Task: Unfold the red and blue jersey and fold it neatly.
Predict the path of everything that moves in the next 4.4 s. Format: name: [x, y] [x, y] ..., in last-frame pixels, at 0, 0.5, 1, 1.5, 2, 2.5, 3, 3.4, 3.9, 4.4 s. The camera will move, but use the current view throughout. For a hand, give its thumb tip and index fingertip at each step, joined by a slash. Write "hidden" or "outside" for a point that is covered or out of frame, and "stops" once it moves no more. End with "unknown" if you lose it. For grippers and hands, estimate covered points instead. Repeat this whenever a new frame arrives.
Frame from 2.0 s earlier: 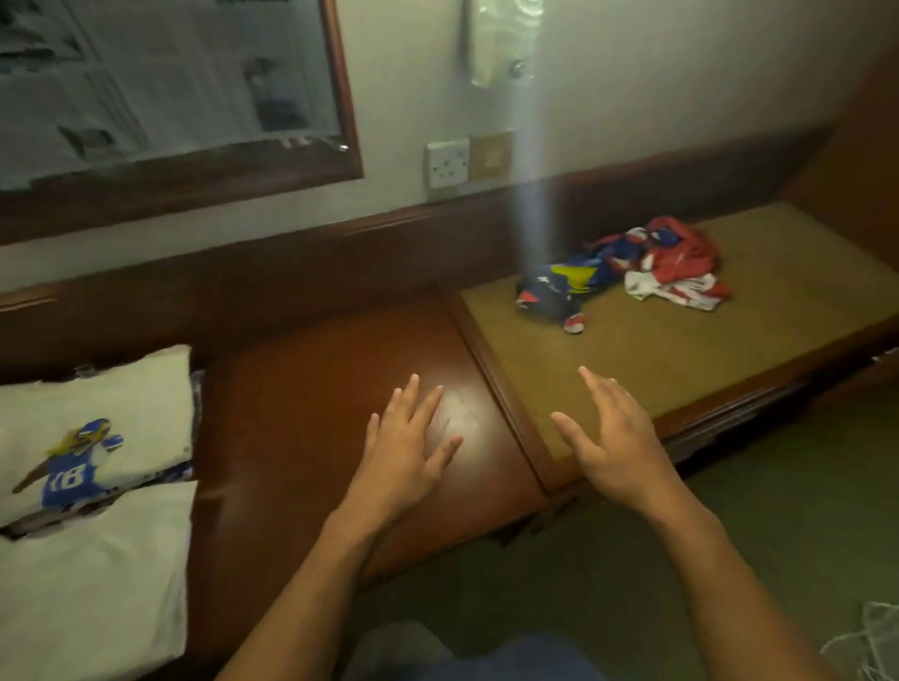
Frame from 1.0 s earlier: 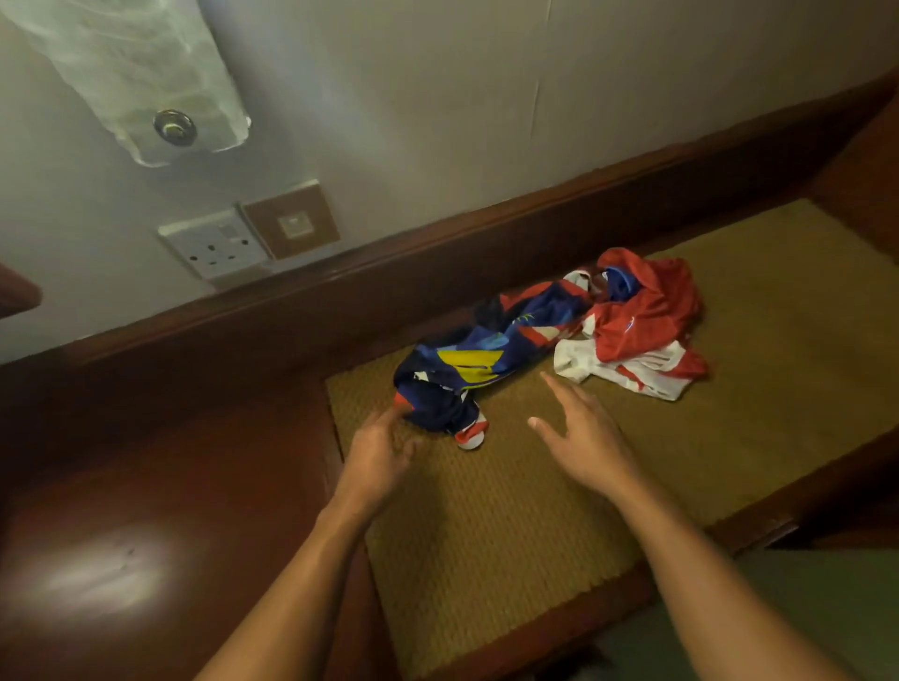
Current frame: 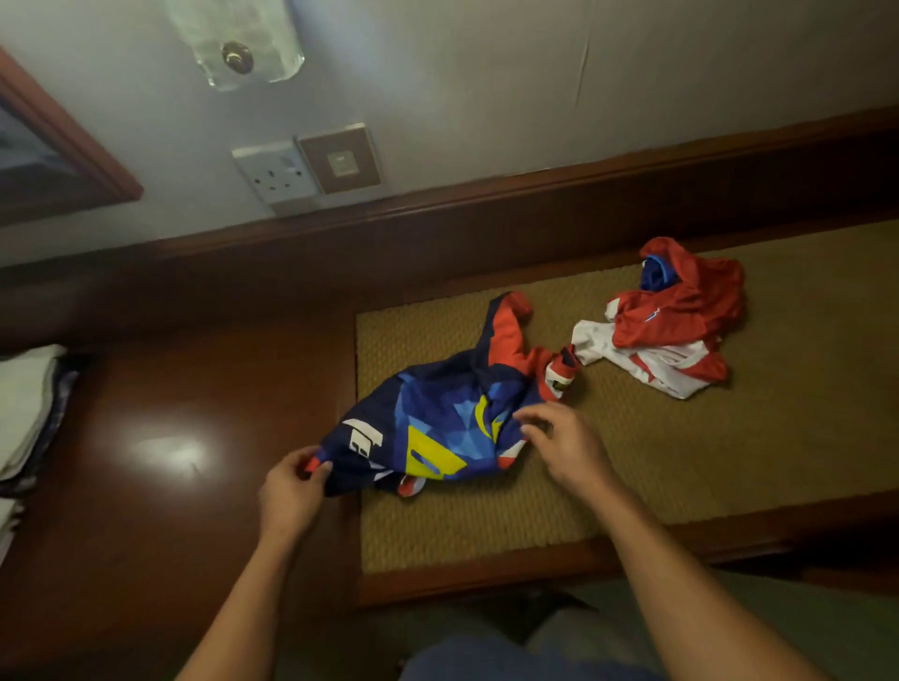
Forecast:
red and blue jersey: [447, 417] [449, 402] [433, 403] [461, 441] [423, 451] [194, 543] outside outside hidden outside
left hand: [328, 468]/[322, 456] [473, 431]/[475, 423] [517, 396]/[527, 401] [473, 403]/[487, 398] [342, 460]/[352, 424] outside outside outside unknown
right hand: [525, 432]/[515, 417] [545, 394]/[546, 389] [548, 395]/[522, 383] [506, 401]/[484, 355] [485, 363]/[466, 361] [358, 466]/[315, 443] [276, 678]/outside outside unknown

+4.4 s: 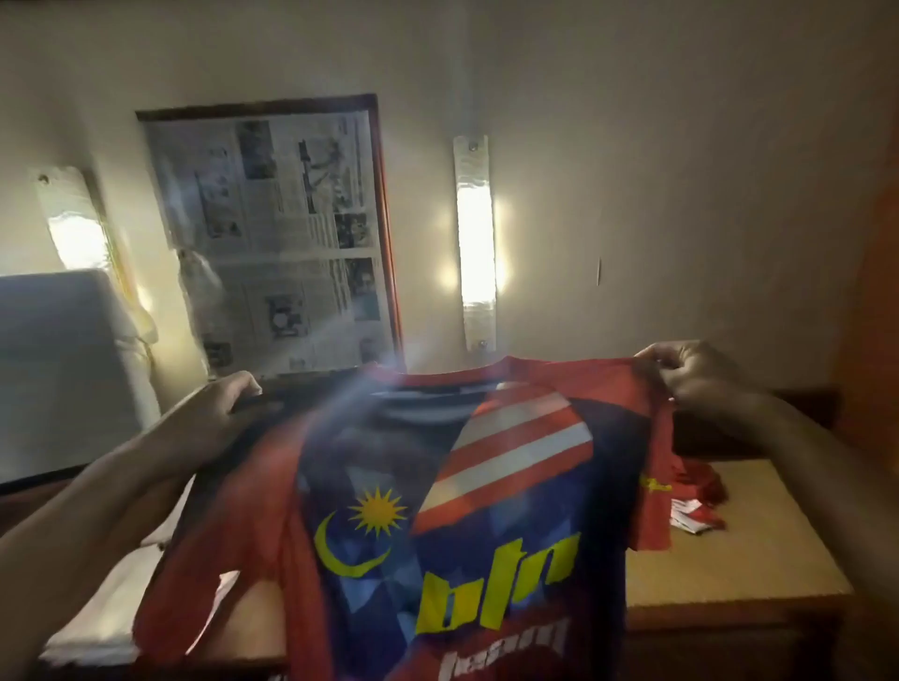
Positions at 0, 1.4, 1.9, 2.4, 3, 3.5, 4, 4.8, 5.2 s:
red and blue jersey: [442, 541] [374, 537] [405, 521] [415, 519] [420, 529] [425, 539] [424, 538] [419, 559] [420, 555]
left hand: [279, 409]/[258, 415] [277, 479]/[278, 477] [322, 462]/[322, 460] [370, 487]/[371, 484] [381, 508]/[377, 498] [383, 513]/[381, 503] [384, 521]/[381, 501] [348, 586]/[346, 579] [348, 581]/[346, 572]
right hand: [638, 367]/[632, 373] [497, 455]/[494, 459] [499, 444]/[501, 448] [478, 473]/[482, 467] [490, 483]/[498, 479] [542, 473]/[547, 477] [557, 476]/[569, 474] [525, 517]/[536, 526] [555, 509]/[563, 514]

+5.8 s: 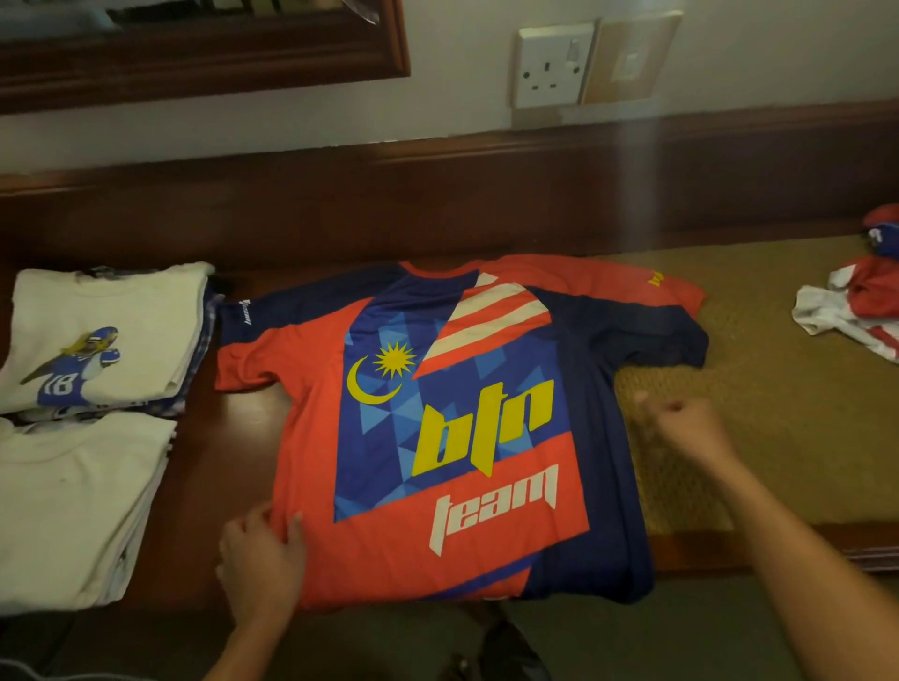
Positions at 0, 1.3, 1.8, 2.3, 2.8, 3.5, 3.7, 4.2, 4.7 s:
red and blue jersey: [464, 428] [457, 445] [421, 443] [408, 437] [421, 440] [455, 439] [457, 434] [473, 431] [482, 426]
left hand: [294, 524]/[270, 520] [269, 600]/[258, 588] [265, 610]/[248, 602] [258, 607]/[259, 608] [264, 609]/[251, 594] [319, 599]/[328, 582] [315, 595]/[326, 579] [385, 593]/[389, 581] [405, 604]/[403, 589]
right hand: [640, 402]/[649, 427] [406, 428]/[403, 401] [265, 363]/[237, 353] [240, 359]/[223, 361] [277, 314]/[267, 307] [408, 350]/[390, 352] [382, 312]/[389, 322] [433, 336]/[450, 331] [475, 335]/[483, 319]

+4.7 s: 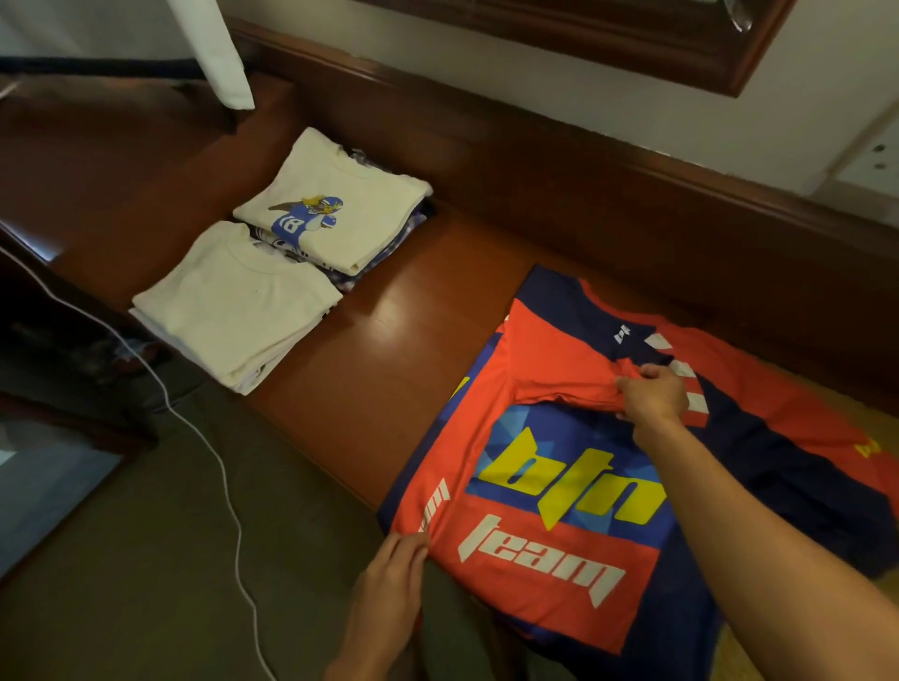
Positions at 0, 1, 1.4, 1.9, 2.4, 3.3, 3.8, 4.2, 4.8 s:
red and blue jersey: [576, 463] [597, 466] [587, 462] [573, 427] [589, 436] [627, 493] [635, 484] [623, 456] [547, 440]
left hand: [423, 555]/[428, 543] [481, 459]/[492, 441] [518, 380]/[519, 359] [529, 310]/[545, 285] [559, 317]/[576, 307] [880, 498]/outside [870, 502]/[885, 504] [862, 421]/[858, 422] [580, 311]/[585, 312]
right hand: [620, 378]/[638, 368] [689, 432]/[701, 417] [684, 414]/[680, 405] [636, 368]/[645, 372] [687, 424]/[703, 416] [698, 675]/outside [718, 674]/[717, 680] [696, 653]/[698, 664] [523, 537]/[547, 531]

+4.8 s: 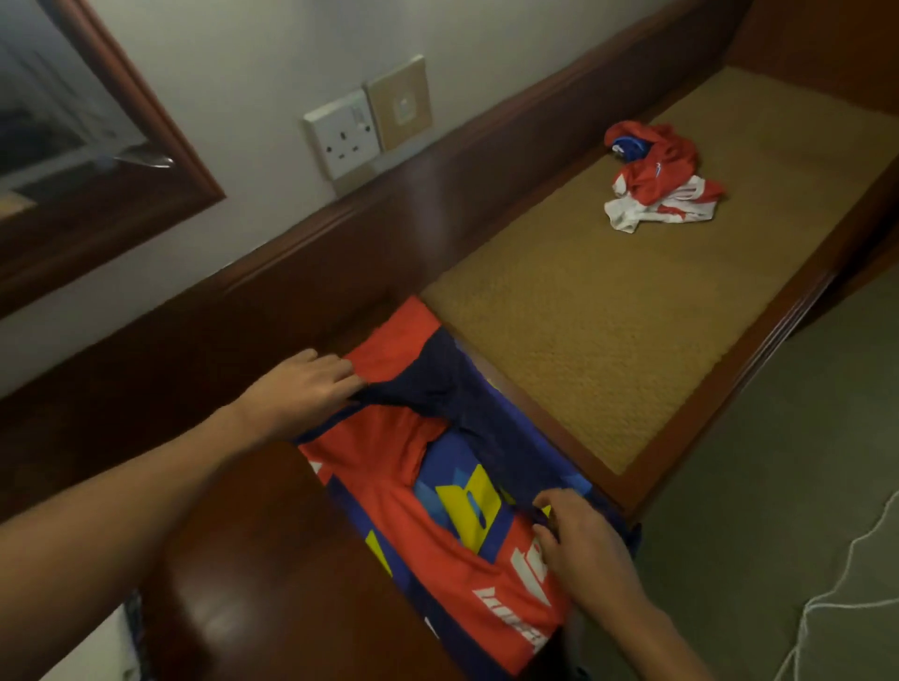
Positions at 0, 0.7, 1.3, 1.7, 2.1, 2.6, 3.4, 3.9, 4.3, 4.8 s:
red and blue jersey: [457, 477] [451, 485] [452, 489] [455, 496] [437, 491] [451, 478] [439, 489] [458, 510] [468, 526] [478, 545]
left hand: [346, 397]/[348, 393] [385, 461]/[394, 424] [455, 560]/[457, 529] [465, 549]/[468, 522] [343, 465]/[332, 446] [295, 413]/[282, 419] [428, 525]/[427, 503] [484, 572]/[461, 544] outside/[518, 661] outside
right hand: [535, 533]/[534, 507] [577, 579]/[581, 564] [545, 587]/[553, 582] [548, 584]/[551, 586] [490, 461]/[481, 451] [416, 323]/[436, 319] [468, 468]/[487, 460] [519, 561]/[546, 554] [575, 641]/[578, 618] [600, 673]/[589, 647]

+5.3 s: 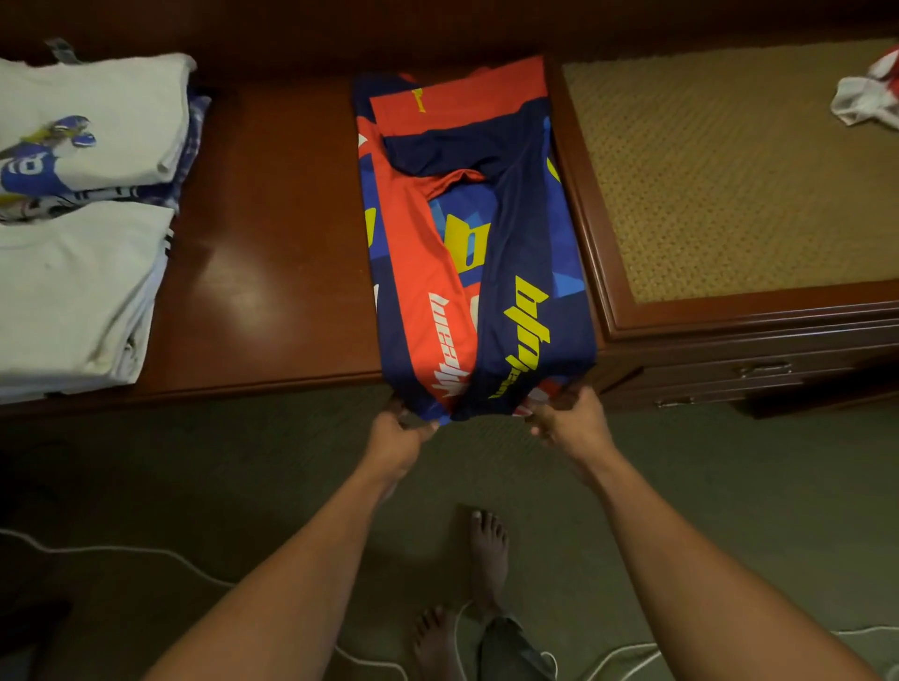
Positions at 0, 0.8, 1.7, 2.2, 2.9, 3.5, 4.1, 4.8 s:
red and blue jersey: [471, 246] [477, 321] [471, 222] [472, 217] [477, 179] [470, 115] [463, 136] [433, 170]
left hand: [436, 425]/[420, 401] [413, 490]/[415, 473] [388, 248]/[376, 236] [380, 227]/[379, 230] [399, 361]/[406, 339] [361, 128]/[369, 120] [361, 47]/[357, 41] [381, 244]/[384, 222]
right hand: [528, 407]/[549, 391] [589, 461]/[585, 455] [547, 217]/[547, 211] [550, 190]/[555, 200] [554, 326]/[541, 318] [564, 113]/[551, 121] [521, 35]/[518, 37] [513, 230]/[510, 206]

